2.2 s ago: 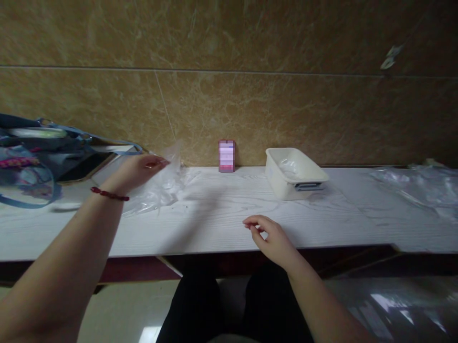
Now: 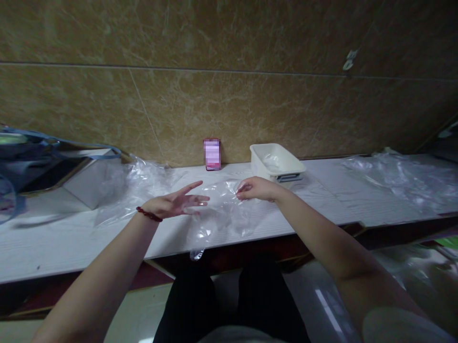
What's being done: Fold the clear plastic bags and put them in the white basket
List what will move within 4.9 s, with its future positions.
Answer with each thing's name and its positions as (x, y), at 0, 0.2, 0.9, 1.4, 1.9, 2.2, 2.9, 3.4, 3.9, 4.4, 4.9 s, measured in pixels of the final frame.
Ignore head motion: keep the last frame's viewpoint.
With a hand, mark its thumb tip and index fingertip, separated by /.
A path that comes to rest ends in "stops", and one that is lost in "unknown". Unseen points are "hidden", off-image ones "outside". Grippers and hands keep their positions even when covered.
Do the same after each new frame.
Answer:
clear plastic bag: (220, 213) (220, 211) (217, 154) (219, 183) (219, 195) (218, 199) stops
left hand: (187, 203)/(204, 185) (208, 185)/(217, 171) (211, 139)/(208, 138) (208, 199)/(209, 199) (212, 209)/(213, 210) (217, 196)/(221, 189) (196, 183)/(193, 175) (190, 189)/(189, 192) (198, 184)/(192, 181) (206, 188)/(203, 180) (206, 187)/(205, 183)
right hand: (237, 197)/(235, 195) (235, 193)/(231, 192) (231, 143)/(229, 141) (230, 199)/(229, 200) (234, 213)/(231, 208) (224, 196)/(218, 192) (223, 189)/(223, 178) (207, 203)/(205, 200) (208, 202)/(205, 200) (210, 194)/(209, 180) (215, 191)/(208, 188)

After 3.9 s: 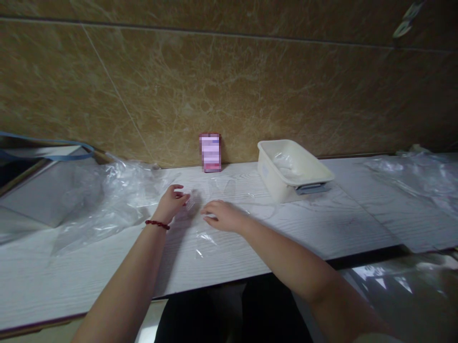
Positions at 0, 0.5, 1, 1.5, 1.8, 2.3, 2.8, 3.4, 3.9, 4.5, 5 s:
left hand: (191, 194)/(185, 188) (203, 199)/(198, 188) (202, 199)/(201, 192) (197, 207)/(199, 197) (197, 212)/(196, 202) (197, 206)/(201, 203) (199, 210)/(200, 201) (198, 211)/(199, 201) (196, 212)/(197, 198) (198, 207)/(198, 192) (201, 202)/(200, 191)
right hand: (205, 219)/(201, 215) (208, 207)/(206, 188) (213, 202)/(205, 198) (217, 202)/(212, 204) (215, 201)/(210, 203) (217, 201)/(210, 203) (220, 200)/(213, 202) (215, 203)/(212, 201) (234, 191)/(231, 187) (257, 199)/(257, 195) (253, 196)/(252, 197)

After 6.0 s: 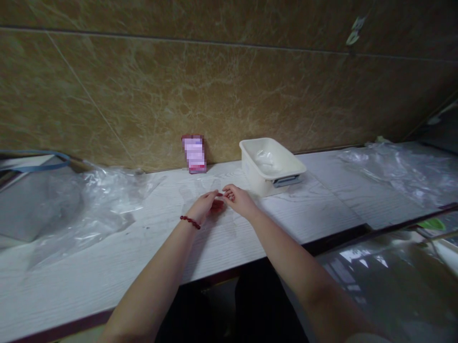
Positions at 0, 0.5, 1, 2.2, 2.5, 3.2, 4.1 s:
clear plastic bag: (213, 212) (213, 213) (213, 213) (215, 213) (214, 214) (211, 218) (206, 224)
left hand: (219, 191)/(223, 196) (216, 204)/(214, 203) (213, 206)/(213, 203) (220, 218)/(216, 205) (219, 219)/(212, 204) (181, 252)/(188, 240) (188, 257)/(191, 242)
right hand: (224, 199)/(222, 192) (229, 201)/(226, 199) (227, 210)/(222, 205) (226, 216)/(221, 203) (227, 217)/(222, 203) (242, 234)/(235, 227) (227, 233)/(215, 226)

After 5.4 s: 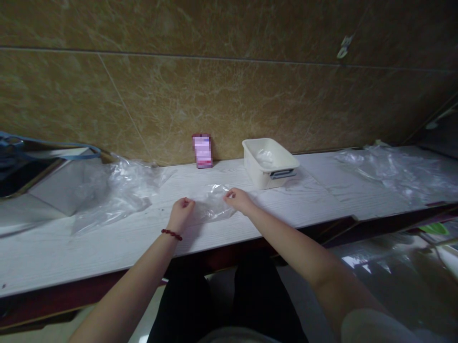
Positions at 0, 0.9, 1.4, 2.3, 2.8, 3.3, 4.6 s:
clear plastic bag: (211, 203) (211, 203) (211, 204) (212, 205) (212, 206) (215, 209) (215, 218)
left hand: (194, 202)/(193, 205) (197, 201)/(194, 196) (196, 199)/(197, 195) (212, 213)/(211, 199) (201, 210)/(192, 197) (221, 220)/(223, 217) (205, 209)/(212, 205)
right hand: (224, 199)/(226, 198) (224, 195)/(225, 190) (224, 195)/(224, 185) (215, 204)/(215, 194) (227, 201)/(231, 190) (231, 221)/(229, 211) (227, 212)/(227, 213)

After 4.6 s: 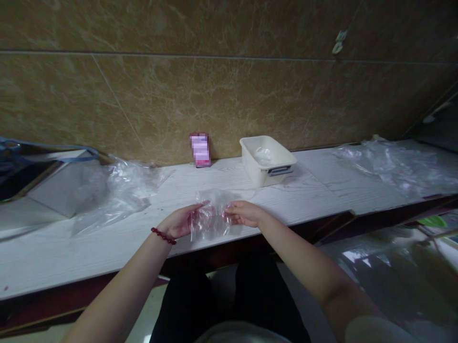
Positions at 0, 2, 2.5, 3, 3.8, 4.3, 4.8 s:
clear plastic bag: (213, 216) (221, 210) (218, 211) (221, 205) (269, 145) (267, 152) (264, 158)
left hand: (203, 207)/(210, 203) (212, 216)/(210, 201) (201, 198)/(204, 207) (203, 197)/(205, 203) (184, 217)/(183, 217) (169, 229)/(167, 228) (169, 229)/(166, 228)
right hand: (225, 210)/(225, 210) (228, 203)/(228, 203) (228, 200)/(227, 205) (237, 193)/(234, 196) (280, 127)/(283, 130) unknown

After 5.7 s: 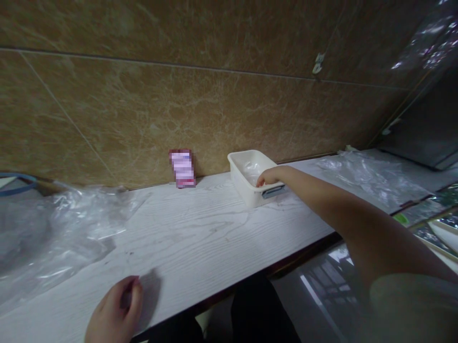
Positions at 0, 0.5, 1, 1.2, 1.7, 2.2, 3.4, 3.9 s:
clear plastic bag: hidden hidden hidden hidden (49, 243) (45, 233) (143, 217) (172, 214)
left hand: (141, 285)/(138, 283) (141, 285)/(138, 281) (138, 285)/(139, 280) (136, 285)/(138, 282) (55, 279)/(56, 270) (69, 244)/(65, 247) (129, 195)/(136, 191) (161, 210)/(157, 203)

